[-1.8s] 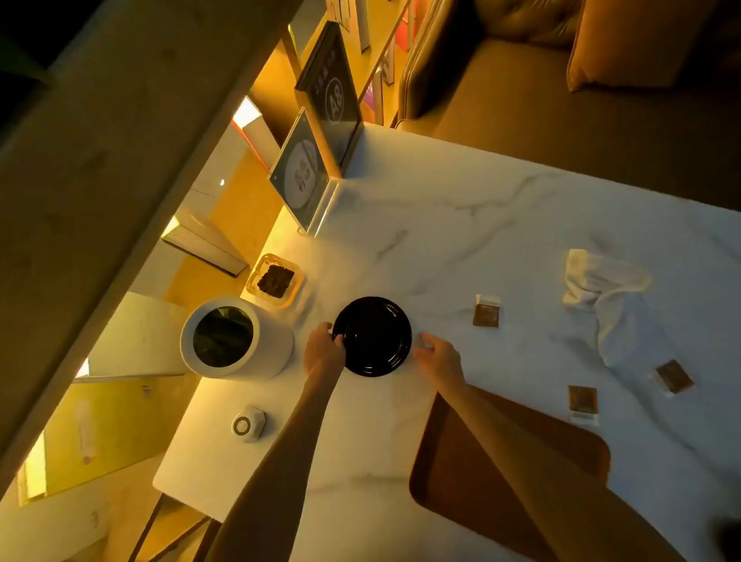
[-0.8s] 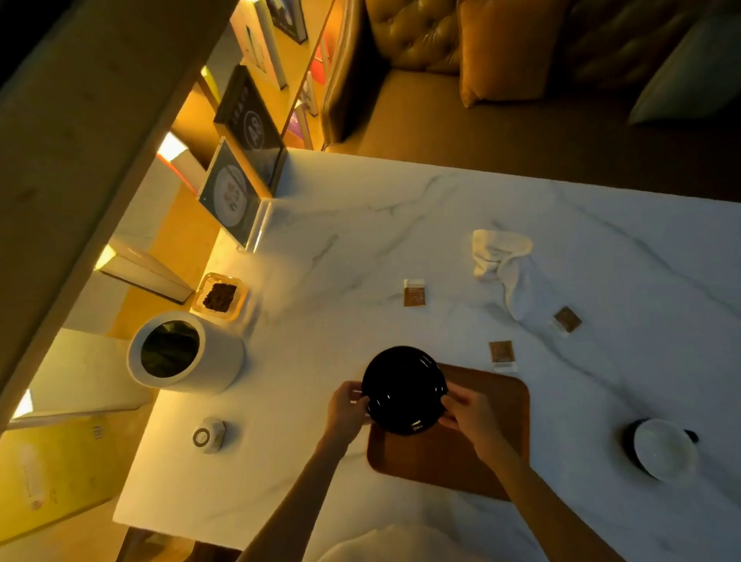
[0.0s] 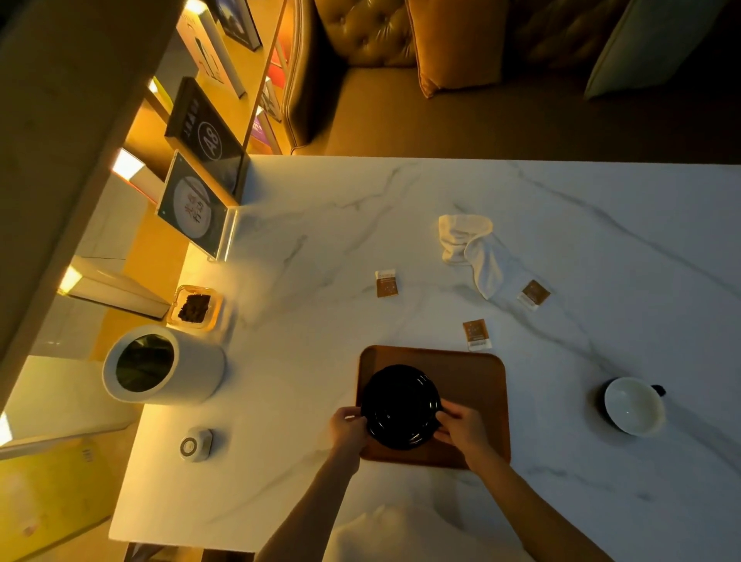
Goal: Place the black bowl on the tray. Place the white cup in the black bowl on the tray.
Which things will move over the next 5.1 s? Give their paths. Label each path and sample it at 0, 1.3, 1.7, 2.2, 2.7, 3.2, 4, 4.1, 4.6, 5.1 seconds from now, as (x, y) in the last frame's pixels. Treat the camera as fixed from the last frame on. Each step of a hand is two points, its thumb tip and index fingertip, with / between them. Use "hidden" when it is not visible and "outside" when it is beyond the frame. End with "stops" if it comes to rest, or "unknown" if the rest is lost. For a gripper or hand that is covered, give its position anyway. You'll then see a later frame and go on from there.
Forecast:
shallow black bowl: (401, 407) (399, 405) (398, 390) stops
white cup with black handle: (633, 407) (633, 407) (633, 407) (633, 407) (614, 403) (607, 406) (464, 464) (440, 471) (403, 434) (399, 411)
left hand: (367, 426)/(364, 414) (360, 427)/(355, 410) (399, 425)/(402, 415) (522, 435)/(517, 442) (607, 400)/(590, 389) (624, 418)/(608, 391) (492, 531)/(460, 470) (455, 523)/(431, 473) (393, 463)/(384, 432) (385, 425)/(378, 400)
right hand: (438, 417)/(438, 400) (443, 413)/(441, 405) (523, 459)/(517, 448) (641, 484)/(634, 475) (667, 419)/(670, 405) (663, 424)/(647, 408) (504, 466)/(488, 448) (475, 474)/(463, 456) (422, 454)/(418, 419) (417, 422)/(417, 391)

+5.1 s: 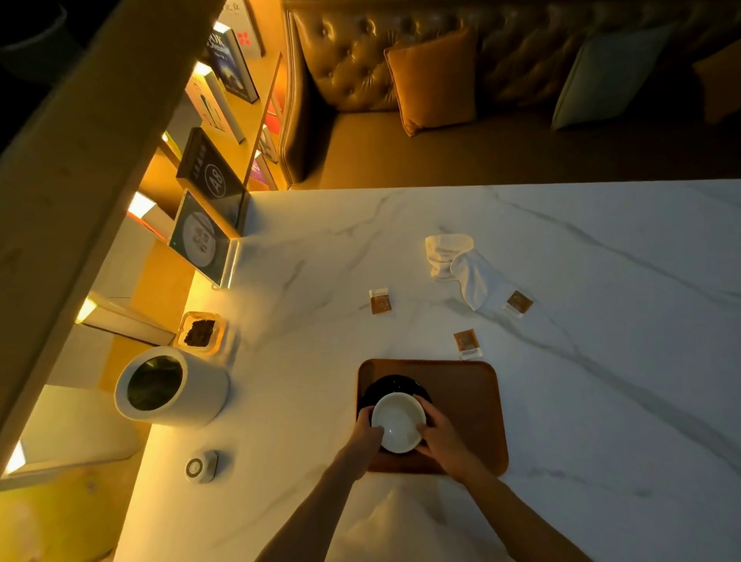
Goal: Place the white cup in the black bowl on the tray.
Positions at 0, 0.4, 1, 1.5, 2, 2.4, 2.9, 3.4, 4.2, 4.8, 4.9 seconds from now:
left hand: (386, 433)/(378, 410) (385, 428)/(378, 407) (386, 428)/(379, 406) (385, 429)/(384, 414) (385, 429)/(383, 414) (386, 429)/(383, 414) (385, 427)/(382, 413) (373, 420)/(365, 409) (368, 455)/(367, 445) (381, 362)/(384, 356) (392, 342)/(391, 336)
right hand: (415, 427)/(414, 399) (415, 424)/(413, 395) (412, 422)/(413, 394) (415, 421)/(414, 393) (415, 419)/(414, 392) (415, 419)/(414, 392) (415, 419)/(414, 392) (425, 418)/(423, 409) (487, 484)/(489, 466) (500, 378)/(500, 381) (495, 354)/(497, 360)

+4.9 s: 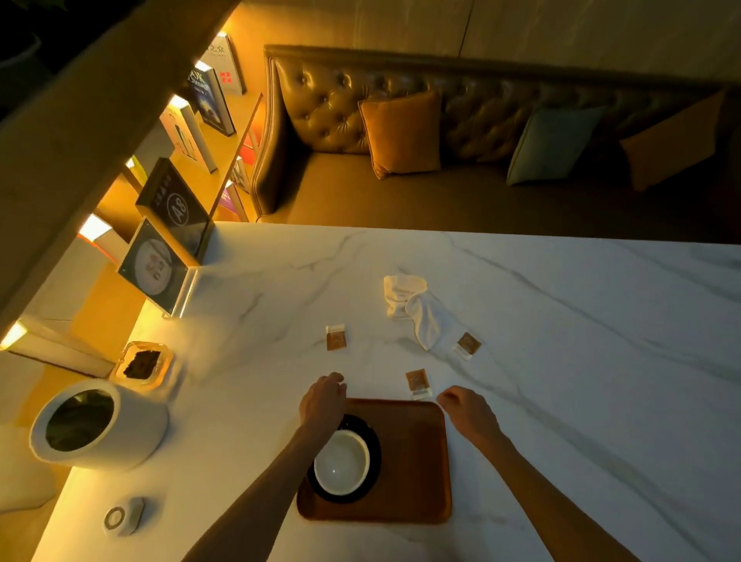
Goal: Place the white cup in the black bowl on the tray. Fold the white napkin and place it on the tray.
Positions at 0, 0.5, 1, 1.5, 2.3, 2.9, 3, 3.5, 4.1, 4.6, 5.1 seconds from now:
white napkin: (413, 306) (413, 306) (406, 310) (412, 284) (375, 303) (354, 439) (349, 426) (349, 416) (282, 324) (276, 350) (289, 333)
left hand: (341, 382)/(341, 375) (396, 281)/(396, 271) (395, 290)/(397, 285) (389, 272)/(390, 264) (317, 227)/(328, 225) (346, 297)/(371, 288) (337, 303)/(367, 292) (338, 322)/(351, 300) (212, 227)/(209, 203) (211, 220)/(212, 205) (278, 220)/(279, 195)
right hand: (439, 397)/(442, 402) (425, 276)/(430, 284) (407, 285)/(414, 280) (415, 236)/(421, 233) (461, 289)/(433, 245) (375, 328)/(377, 293) (364, 320)/(373, 285) (328, 321)/(365, 283) (426, 252)/(417, 219) (363, 240)/(351, 223) (246, 201)/(236, 174)

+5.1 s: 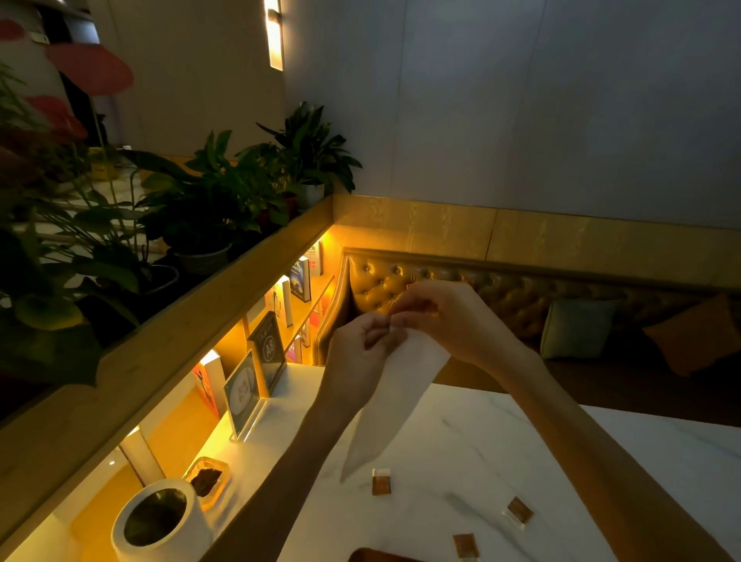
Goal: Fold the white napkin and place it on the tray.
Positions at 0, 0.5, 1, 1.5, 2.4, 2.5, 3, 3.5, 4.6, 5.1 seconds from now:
white napkin: (395, 392) (413, 397) (434, 387) (455, 372) (448, 360) (453, 362) (435, 374) (443, 378) (423, 427) (422, 437)
left hand: (402, 326)/(404, 316) (415, 387)/(412, 374) (415, 396)/(420, 393) (393, 413)/(396, 408) (363, 353)/(368, 346) (362, 350)/(370, 343) (352, 339)/(349, 337) (364, 338)/(358, 335) (413, 376)/(411, 368) (413, 377)/(415, 376)
right hand: (393, 315)/(387, 306) (408, 323)/(403, 311) (452, 309)/(446, 292) (502, 296)/(496, 280) (533, 320)/(528, 307) (534, 319)/(533, 310) (515, 334)/(520, 324) (529, 344)/(534, 340) (426, 392)/(427, 376) (418, 407)/(421, 388)

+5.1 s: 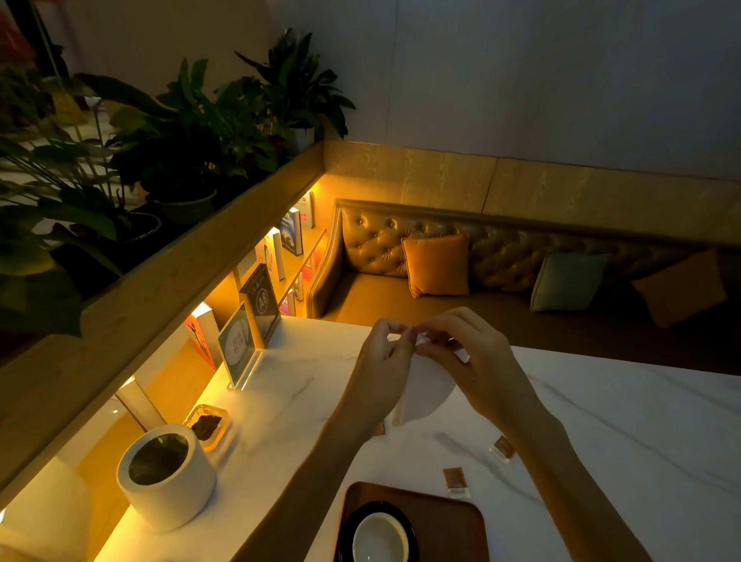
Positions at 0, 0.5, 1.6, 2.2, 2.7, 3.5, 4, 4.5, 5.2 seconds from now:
white napkin: (423, 382) (429, 383) (433, 374) (433, 401) (431, 403) (430, 403) (448, 394) (436, 387) (440, 387)
left hand: (414, 324)/(416, 323) (426, 336)/(425, 330) (407, 339)/(402, 322) (399, 377)/(403, 374) (400, 382)/(400, 369) (397, 402)/(397, 376) (387, 379)/(410, 387) (380, 379)/(398, 385) (407, 387)/(405, 358)
right hand: (419, 353)/(422, 335) (432, 352)/(432, 339) (455, 347)/(456, 287) (465, 351)/(442, 364) (456, 378)/(445, 368) (468, 406)/(455, 376) (493, 385)/(492, 391) (492, 388)/(478, 391) (480, 390)/(476, 372)

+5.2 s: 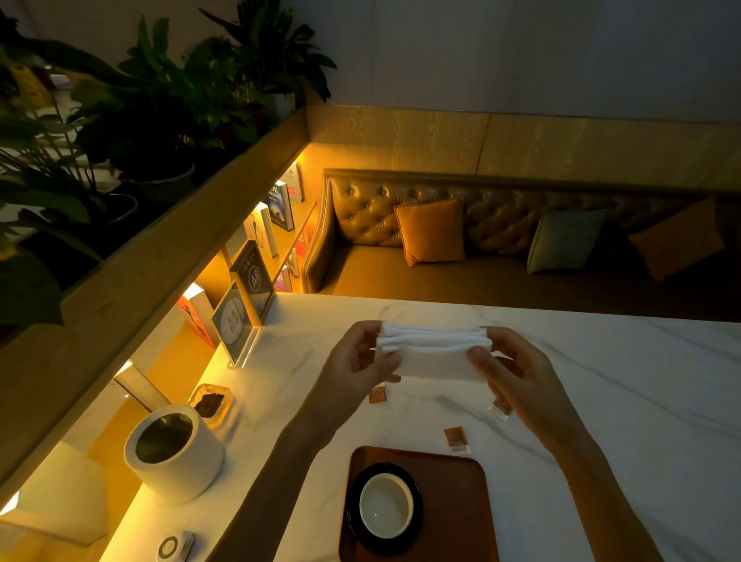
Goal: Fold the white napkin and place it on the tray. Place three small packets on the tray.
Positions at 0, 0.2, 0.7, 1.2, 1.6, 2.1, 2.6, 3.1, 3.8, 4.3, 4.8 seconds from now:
white napkin: (433, 351) (432, 368) (443, 387) (460, 457) (468, 534) (461, 557) stops
left hand: (400, 352)/(397, 324) (402, 348)/(409, 335) (398, 356)/(407, 365) (433, 425)/(444, 428) (447, 500)/(451, 503) (438, 527)/(433, 523) outside/(454, 524) outside/(453, 532) outside/(463, 529) (417, 477)/(414, 453) (365, 390)/(365, 397)
right hand: (474, 351)/(469, 333) (470, 355)/(459, 341) (479, 370)/(471, 369) (498, 440)/(488, 438) (504, 522)/(501, 518) (487, 527)/(486, 529) (493, 558)/(489, 528) outside (492, 551)/(490, 535) (487, 505)/(487, 495) (411, 389)/(410, 394)

